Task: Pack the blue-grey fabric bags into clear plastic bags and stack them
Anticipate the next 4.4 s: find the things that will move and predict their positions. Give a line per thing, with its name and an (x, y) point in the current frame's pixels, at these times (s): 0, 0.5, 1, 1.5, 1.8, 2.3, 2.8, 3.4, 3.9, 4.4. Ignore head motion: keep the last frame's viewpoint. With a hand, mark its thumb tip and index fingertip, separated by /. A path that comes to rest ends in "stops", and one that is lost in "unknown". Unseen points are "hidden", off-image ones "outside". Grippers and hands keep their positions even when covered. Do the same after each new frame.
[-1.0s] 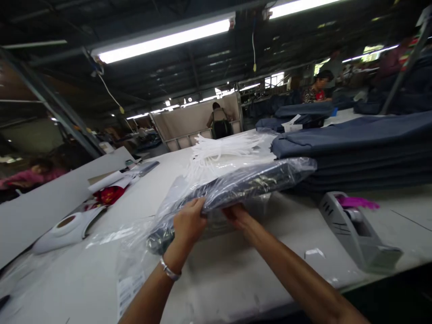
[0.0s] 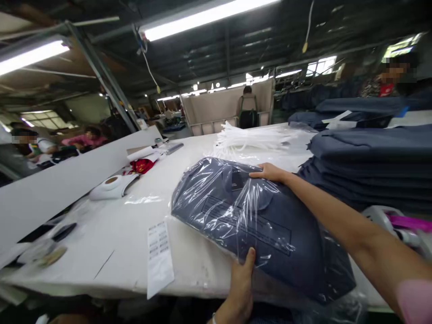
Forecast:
small barcode sticker: hidden hidden hidden hidden hidden hidden hidden hidden (153, 264) (139, 259)
left hand: (251, 248)/(246, 237) (215, 266)/(220, 267) (161, 268)/(152, 254) (158, 269)/(151, 254) (161, 257)/(160, 244) (163, 256)/(165, 240) (158, 252)/(150, 246) (165, 257)/(157, 246) (163, 259)/(155, 250) (141, 254)/(134, 250)
right hand: (250, 176)/(253, 176) (219, 212)/(214, 210) (167, 257)/(170, 245) (167, 259)/(166, 258) (166, 256)/(165, 258) (168, 258)/(164, 258) (168, 254)/(168, 256) (167, 246)/(169, 251) (167, 246)/(170, 251) (176, 241)/(176, 238)

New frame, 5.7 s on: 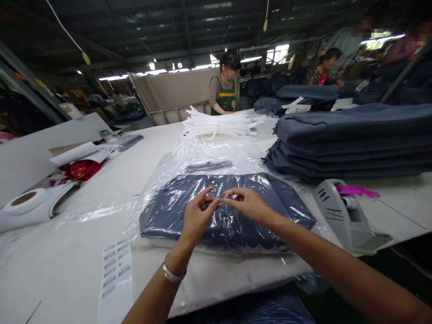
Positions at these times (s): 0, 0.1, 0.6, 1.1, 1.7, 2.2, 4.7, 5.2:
left hand: (220, 201)/(213, 188) (219, 193)/(213, 183) (219, 194)/(219, 185) (220, 195)/(220, 184) (220, 197)/(221, 186) (222, 202)/(228, 198) unknown
right hand: (225, 200)/(225, 201) (224, 193)/(225, 195) (227, 193)/(226, 189) (229, 194)/(227, 191) (229, 196)/(226, 193) (238, 198)/(232, 198) unknown

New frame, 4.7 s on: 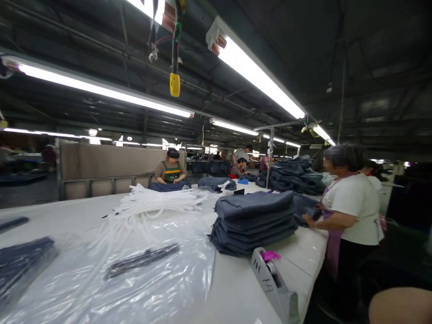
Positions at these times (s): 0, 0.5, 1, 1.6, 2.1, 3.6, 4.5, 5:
blue-grey fabric bag with handles: (255, 203) (255, 203) (255, 203) (255, 206) (256, 211) outside hidden hidden

